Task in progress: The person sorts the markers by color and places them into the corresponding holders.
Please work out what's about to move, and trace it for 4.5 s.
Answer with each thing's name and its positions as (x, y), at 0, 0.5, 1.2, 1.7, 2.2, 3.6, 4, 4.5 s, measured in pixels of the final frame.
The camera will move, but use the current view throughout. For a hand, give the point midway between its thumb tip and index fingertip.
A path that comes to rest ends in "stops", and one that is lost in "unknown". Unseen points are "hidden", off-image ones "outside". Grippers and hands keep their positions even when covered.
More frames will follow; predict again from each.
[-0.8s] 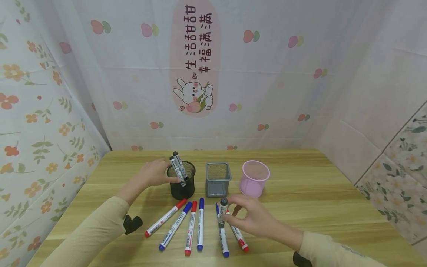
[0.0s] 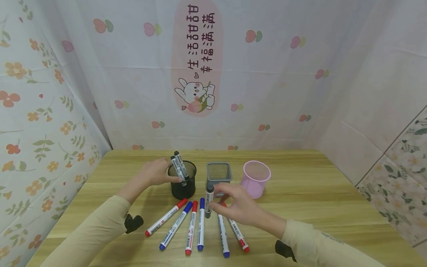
black whiteboard marker: (209, 201) (202, 192) (196, 179) (194, 167) (191, 154) (183, 147) (181, 151) (180, 157)
right hand: (211, 203) (204, 194) (197, 180) (194, 170) (191, 157) (183, 147) (180, 149) (179, 155)

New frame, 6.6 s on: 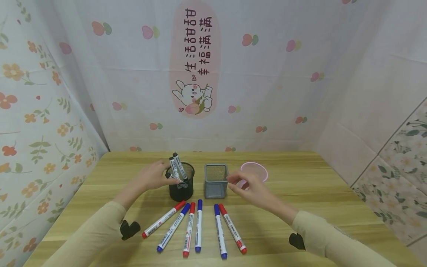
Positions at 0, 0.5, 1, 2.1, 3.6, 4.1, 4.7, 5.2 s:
blue whiteboard marker: (173, 228) (173, 228) (173, 228) (173, 228) (181, 228) (185, 222) (190, 215) (194, 202)
left hand: (177, 174) (172, 171) (171, 192) (175, 238) (184, 245) (190, 231) (197, 211) (200, 196)
right hand: (230, 184) (241, 182) (234, 172) (220, 172) stops

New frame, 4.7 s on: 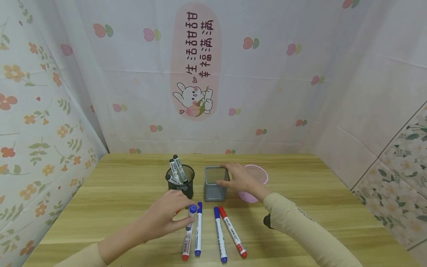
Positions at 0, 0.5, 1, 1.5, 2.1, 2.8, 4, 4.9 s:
blue whiteboard marker: (191, 218) (194, 205) (198, 197) (201, 187) (201, 175) (203, 165) (211, 157) (213, 161)
left hand: (198, 214) (200, 199) (203, 191) (207, 181) (207, 168) (209, 157) (218, 150) (219, 154)

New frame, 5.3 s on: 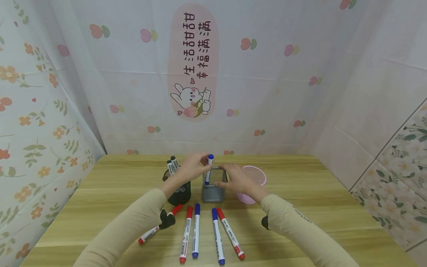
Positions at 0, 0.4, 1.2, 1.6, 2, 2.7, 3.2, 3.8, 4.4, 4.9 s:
blue whiteboard marker: (209, 171) (207, 179) stops
blue whiteboard marker: (196, 231) (196, 231) (196, 231) (196, 231) (196, 231) (196, 231) (197, 231) (198, 232) (205, 230) (207, 224)
left hand: (215, 164) (213, 168) (206, 163) (207, 173) (208, 190) (201, 238) (201, 254) (203, 253) (214, 247) (217, 236)

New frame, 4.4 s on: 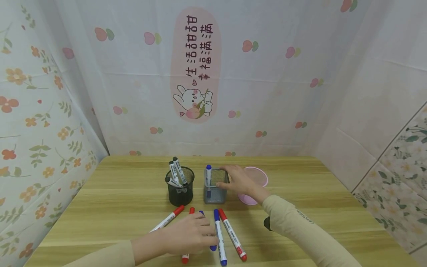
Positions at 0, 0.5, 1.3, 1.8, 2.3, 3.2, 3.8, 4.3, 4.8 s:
blue whiteboard marker: (207, 231) (209, 224) (209, 211) (208, 192) (212, 177) (216, 162) (217, 164) (215, 173) (214, 181)
left hand: (216, 248) (219, 237) (218, 205) (215, 185) (219, 167) (222, 150) (223, 153) (220, 164) (219, 171)

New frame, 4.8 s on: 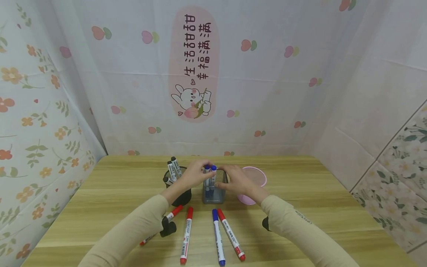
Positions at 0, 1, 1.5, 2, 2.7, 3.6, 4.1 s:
left hand: (218, 171) (214, 173) (218, 219) (222, 253) (226, 260) (231, 262) (230, 257)

